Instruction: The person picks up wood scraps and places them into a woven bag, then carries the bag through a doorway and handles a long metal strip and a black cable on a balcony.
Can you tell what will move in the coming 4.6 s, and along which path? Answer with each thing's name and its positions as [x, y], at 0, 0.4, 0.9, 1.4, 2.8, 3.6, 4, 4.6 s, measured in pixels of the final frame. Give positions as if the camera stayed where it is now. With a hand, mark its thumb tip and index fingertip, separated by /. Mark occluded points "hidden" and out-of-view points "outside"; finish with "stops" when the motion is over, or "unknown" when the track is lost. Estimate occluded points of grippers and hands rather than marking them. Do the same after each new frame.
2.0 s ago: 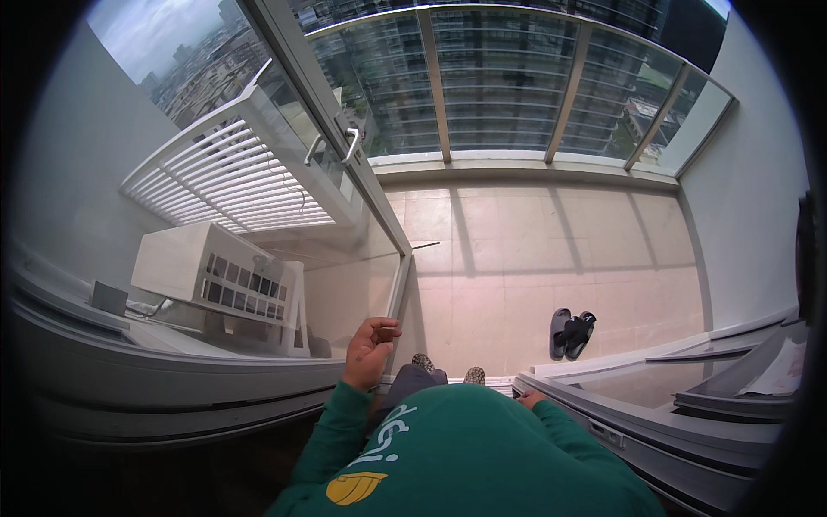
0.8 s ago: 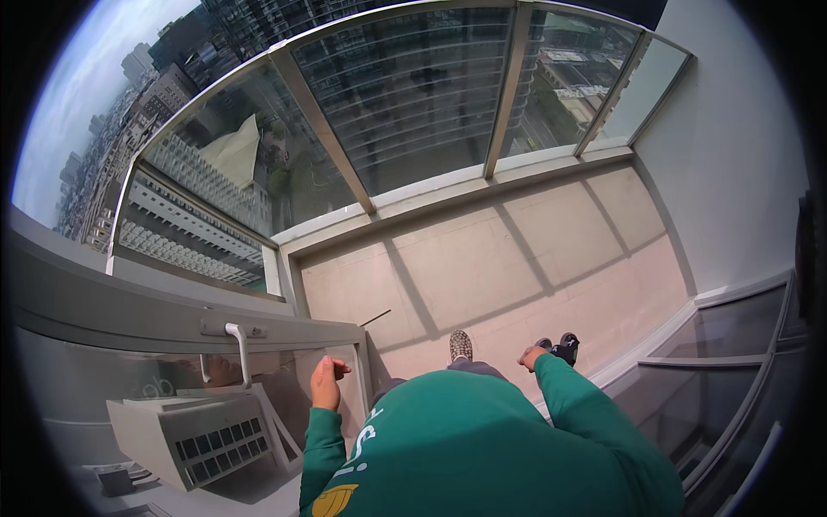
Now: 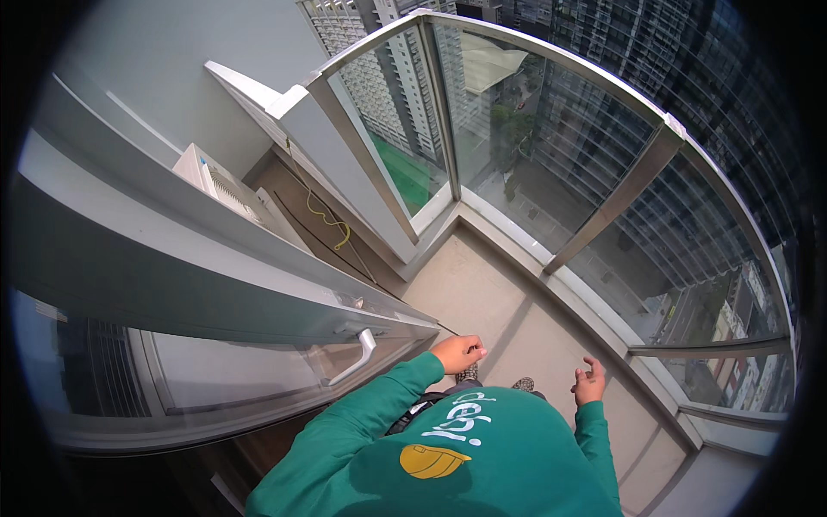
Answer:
white-framed glass door: [233, 355] [233, 355] [233, 355] [233, 355] [286, 476] [339, 510] [339, 439] [348, 388]
long silver metal strip: hidden [341, 234] [341, 234] [341, 234] [341, 234] [341, 234] [341, 234] [358, 256]
long black cable: [339, 256] [339, 256] [339, 256] [339, 256] [339, 256] [339, 256] [339, 256] [342, 303]
left hand: [482, 354]/[476, 353] [423, 395]/[418, 402] [489, 456]/[487, 462] [481, 432]/[482, 435] [393, 456]/[385, 452] outside [448, 417]/[454, 434] [409, 341]/[416, 349]
right hand: [578, 368]/[582, 360] [655, 172]/[655, 153] [629, 100]/[624, 75] [612, 91]/[609, 64] [522, 248]/[522, 250] [422, 273]/[427, 273] [384, 270]/[389, 272] [373, 279]/[381, 276]

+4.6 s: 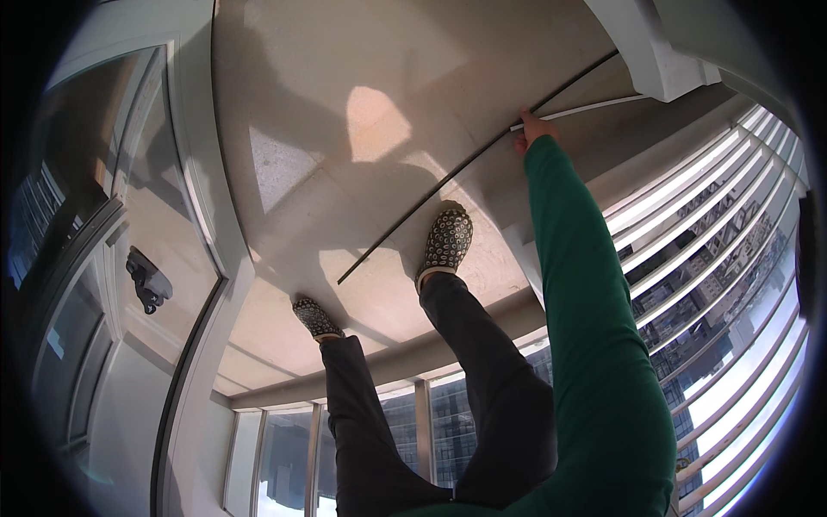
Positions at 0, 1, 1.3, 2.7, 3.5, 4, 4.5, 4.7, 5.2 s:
long silver metal strip: [588, 107] [750, 198] [707, 442] outside outside outside outside outside outside
long black cable: [510, 129] [561, 281] [463, 399] [337, 489] [285, 482] [245, 465] [219, 480] [218, 485] [172, 500]
left hand: [334, 256]/[319, 245] [172, 510]/[160, 497] [161, 515]/[146, 500] outside [284, 466]/[278, 455] [238, 473]/[236, 464] [215, 490]/[214, 481] [211, 496]/[209, 487] outside/[178, 515]
right hand: [524, 108]/[522, 125] [597, 225]/[566, 236] [502, 364]/[457, 381] [298, 482]/[296, 476] [259, 498]/[262, 489] outside unknown

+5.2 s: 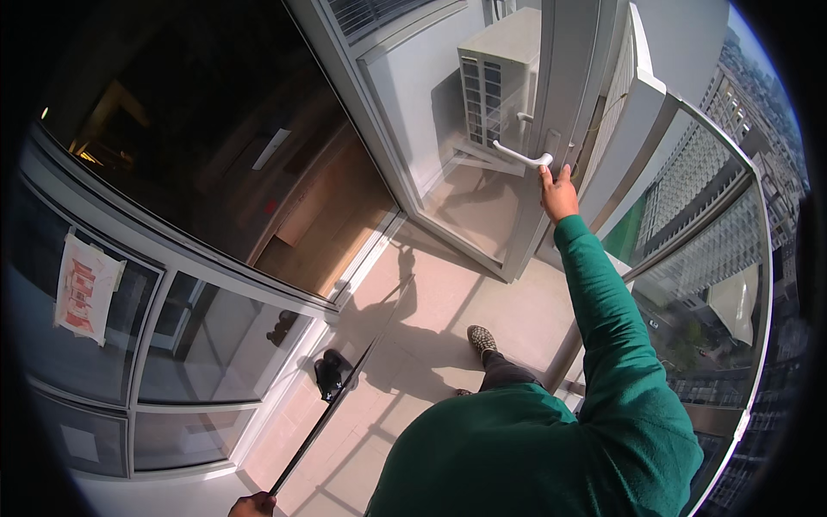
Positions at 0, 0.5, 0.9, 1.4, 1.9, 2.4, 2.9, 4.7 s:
white-framed glass door: [491, 123] [507, 133] [507, 133] [507, 133] [507, 133] hidden hidden hidden
long silver metal strip: [339, 394] [323, 295] [308, 278] [270, 210] [235, 138] [214, 85] [219, 55] [213, 90]
long black cable: [297, 459] [302, 413] [332, 371] [289, 291] [256, 205] [222, 101] [246, 95] [303, 60]
left hand: [272, 501]/[270, 500] [297, 467]/[299, 476] [342, 409]/[347, 415] [295, 330]/[300, 335] [261, 228]/[265, 232] [253, 154]/[248, 156] [250, 173]/[258, 168] [144, 145]/[139, 148]
right hand: [544, 170]/[569, 167] [526, 330]/[538, 332] [524, 293]/[534, 292] [447, 252]/[453, 252] [338, 190]/[343, 196] [222, 107]/[224, 113] [228, 75]/[231, 78] [220, 90]/[230, 92]

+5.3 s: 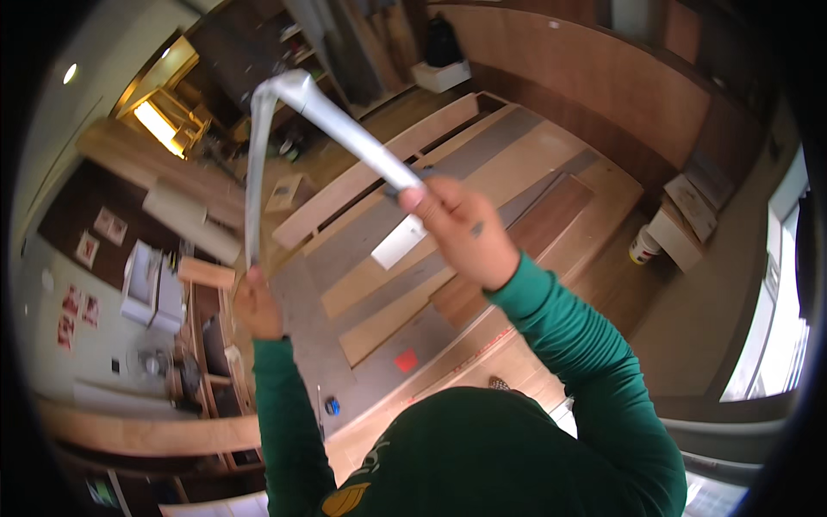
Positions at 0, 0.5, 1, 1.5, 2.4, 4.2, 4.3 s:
long silver metal strip: [287, 88] [343, 139] [362, 209] [352, 207] [360, 218] [443, 347] [455, 342]
long black cable: hidden hidden [361, 237] [367, 199] [367, 188] [545, 465] [546, 467]
left hand: [243, 287]/[257, 295] [305, 254]/[327, 278] [387, 246]/[381, 228] [408, 279]/[383, 286] [403, 285]/[401, 263] [433, 408]/[418, 388] [439, 407]/[425, 385]
right hand: [393, 209]/[408, 227] [362, 167]/[369, 202] [358, 159]/[354, 185] [381, 207]/[375, 217] [384, 217]/[388, 221] [493, 417]/[494, 409] [497, 423]/[498, 416]

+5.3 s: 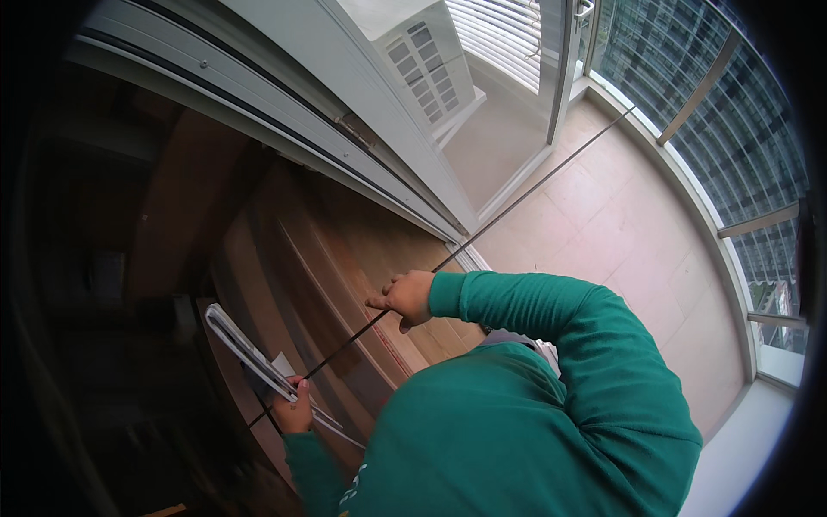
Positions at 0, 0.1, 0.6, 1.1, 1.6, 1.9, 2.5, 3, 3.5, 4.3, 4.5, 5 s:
long silver metal strip: [261, 366] [249, 382] [216, 423] [224, 449] [230, 465] [238, 479] outside outside [271, 481] [276, 485] [270, 470] [277, 458]
long black cable: [420, 287] [402, 288] [371, 322] [313, 368] [311, 438] [313, 449] [233, 474] [173, 454] [133, 433] [173, 452] [175, 460] [205, 467]
left hand: [304, 383]/[300, 382] [290, 389]/[286, 388] [252, 427]/[243, 426] [257, 448]/[251, 453] [275, 487]/[263, 491] [282, 500]/[271, 506] outside [278, 515]/[287, 514] [274, 469]/[283, 468] [289, 482]/[294, 478] [293, 473]/[298, 469] [298, 461]/[306, 460]
right hand: [404, 329]/[376, 304] [431, 301]/[400, 270] [480, 240]/[494, 229] [446, 253]/[467, 237] [438, 317]/[446, 304] [410, 345]/[429, 329] [270, 387]/[291, 375] [175, 407]/[197, 396] [161, 429]/[185, 429] [185, 505]/[185, 483] outside/[182, 505] outside

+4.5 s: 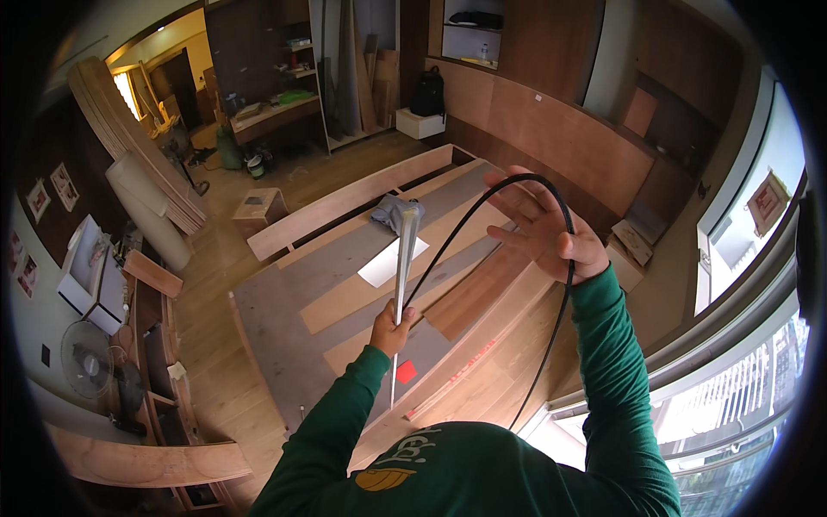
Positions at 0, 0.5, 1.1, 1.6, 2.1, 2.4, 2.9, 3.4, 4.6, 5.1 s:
long silver metal strip: [403, 271] [420, 283] [399, 244] [460, 223] [482, 189] [491, 177] [441, 188] [414, 201] [468, 220] [500, 237]
long black cable: [523, 177] [500, 217] [503, 143] [504, 178] [488, 248] [499, 217] [506, 177] [472, 175] [528, 138] [491, 153]
left hand: [413, 309]/[407, 311] [427, 315]/[418, 320] [441, 298]/[425, 274] [489, 291]/[455, 214] [503, 271]/[498, 246] [475, 267]/[480, 261] [451, 272]/[446, 263] [473, 259]/[470, 257] [490, 277]/[485, 257] [506, 300]/[485, 266]
right hand: [577, 238]/[512, 174] [521, 284]/[473, 212] [491, 164]/[490, 126] [481, 175]/[496, 136] [496, 187]/[484, 169] [516, 217]/[499, 193] [562, 231]/[552, 269] [517, 230]/[485, 223] [527, 178]/[497, 176] [546, 163]/[490, 154]

